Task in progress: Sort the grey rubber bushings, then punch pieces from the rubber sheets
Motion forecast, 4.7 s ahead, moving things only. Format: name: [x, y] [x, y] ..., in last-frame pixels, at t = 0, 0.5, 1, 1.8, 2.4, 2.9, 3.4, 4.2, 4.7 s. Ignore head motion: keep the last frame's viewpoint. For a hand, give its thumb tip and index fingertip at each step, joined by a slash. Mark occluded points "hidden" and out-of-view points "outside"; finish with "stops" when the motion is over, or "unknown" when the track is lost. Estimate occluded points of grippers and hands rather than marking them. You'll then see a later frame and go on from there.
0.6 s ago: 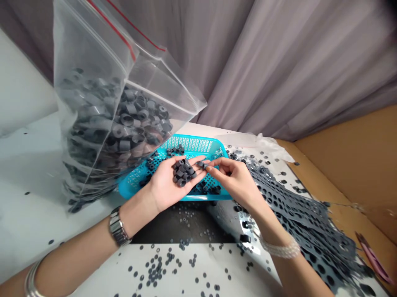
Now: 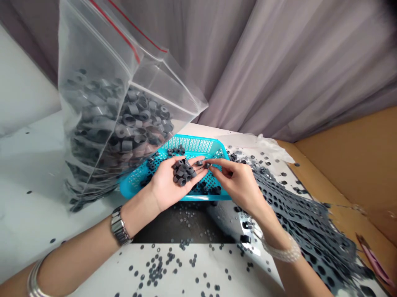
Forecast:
small bunch of grey rubber bushings: [227, 172] [228, 174] hidden hidden [228, 173] [216, 177] [231, 171] stops
right hand: [212, 167]/[206, 162] [215, 170]/[206, 165] [215, 162]/[211, 164] [210, 164]/[208, 166] [224, 156]/[222, 169] [200, 173]/[196, 172] [218, 167]/[208, 163] [216, 169]/[212, 164] [215, 167]/[211, 162]

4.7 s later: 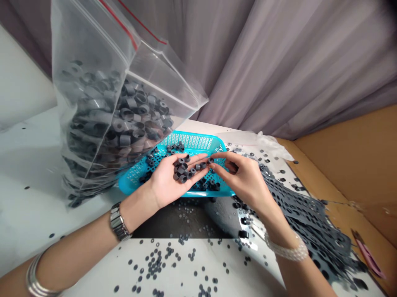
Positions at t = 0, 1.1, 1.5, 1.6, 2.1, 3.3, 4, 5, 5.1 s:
small bunch of grey rubber bushings: [232, 167] [228, 171] [229, 167] [231, 166] [225, 172] [230, 172] hidden [218, 174] [223, 169]
left hand: [188, 156]/[197, 152] [189, 156]/[202, 153] [189, 157]/[204, 155] [191, 158]/[205, 155] [191, 158]/[202, 153] [190, 157]/[205, 156] [190, 157]/[202, 152] stops
right hand: [214, 163]/[211, 159] [219, 152]/[217, 162] [212, 161]/[207, 160] [213, 160]/[208, 161] [209, 168]/[202, 163] [229, 152]/[233, 164] [209, 161]/[206, 163] [199, 174]/[194, 169] [203, 166]/[200, 165]

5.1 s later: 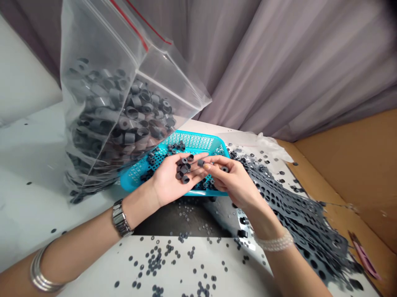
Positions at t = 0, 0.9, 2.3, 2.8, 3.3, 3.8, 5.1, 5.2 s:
small bunch of grey rubber bushings: [224, 169] [223, 176] [226, 174] [235, 177] [233, 171] [238, 174] [256, 161] [266, 158]
right hand: [205, 165]/[202, 165] [213, 158]/[207, 161] [216, 158]/[217, 160] [225, 156]/[225, 156] [231, 158]/[222, 152] [236, 159]/[222, 150] [249, 156]/[246, 146] [257, 149]/[254, 141]

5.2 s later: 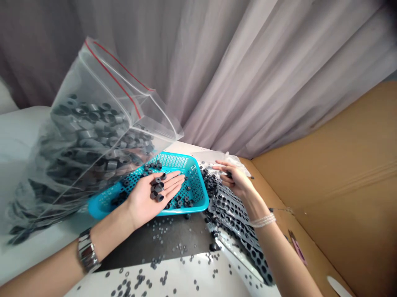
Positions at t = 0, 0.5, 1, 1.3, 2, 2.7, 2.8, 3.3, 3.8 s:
small bunch of grey rubber bushings: hidden hidden hidden hidden [172, 187] [181, 177] [188, 177] [189, 191] hidden
right hand: [221, 168]/[219, 160] [160, 64]/[152, 87] [188, 165]/[185, 165] [176, 183]/[170, 177] [178, 191]/[169, 182] [184, 181]/[181, 173] [191, 176]/[188, 171] [169, 189]/[167, 187] [186, 178]/[188, 183]

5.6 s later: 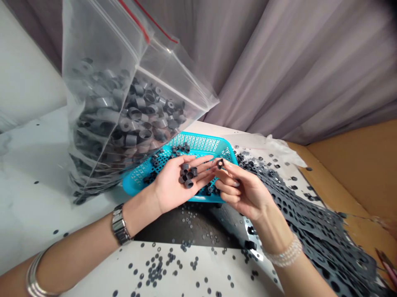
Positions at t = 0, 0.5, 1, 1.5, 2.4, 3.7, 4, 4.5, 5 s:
small bunch of grey rubber bushings: hidden [232, 177] [225, 179] [234, 176] hidden [220, 179] [221, 179] [219, 179] [231, 185]
left hand: [196, 159]/[211, 155] [195, 157]/[210, 156] [203, 165]/[214, 158] [203, 162]/[212, 157] [205, 168]/[211, 154] [201, 165]/[209, 151] [203, 163]/[208, 151] [196, 159]/[201, 146] [197, 157]/[202, 146]
right hand: [225, 164]/[228, 172] [221, 158]/[219, 171] [206, 172]/[203, 175] [213, 167]/[212, 173] [214, 164]/[214, 165] [199, 175]/[198, 172] [201, 172]/[199, 175] [196, 177]/[198, 173] [225, 161]/[219, 167]

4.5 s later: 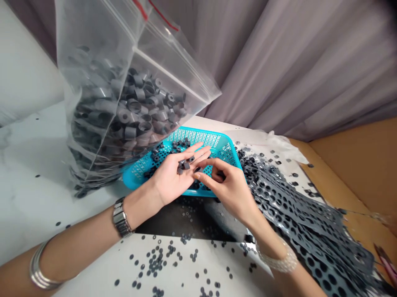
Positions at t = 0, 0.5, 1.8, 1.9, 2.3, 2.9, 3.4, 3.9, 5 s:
small bunch of grey rubber bushings: [220, 174] [231, 180] [234, 174] [236, 175] [265, 113] hidden hidden hidden hidden
grey rubber bushing: hidden hidden hidden hidden hidden hidden hidden [195, 163] [217, 162]
left hand: [197, 154]/[201, 141] [197, 153]/[202, 141] [195, 150]/[207, 146] [196, 151]/[206, 146] [202, 152]/[206, 148] [198, 148]/[204, 148] [189, 142]/[207, 148] [199, 154]/[205, 150] [185, 146]/[202, 148]
right hand: [197, 172]/[198, 169] [226, 156]/[219, 162] [227, 150]/[229, 159] [227, 151]/[227, 158] [269, 91]/[275, 94] unknown

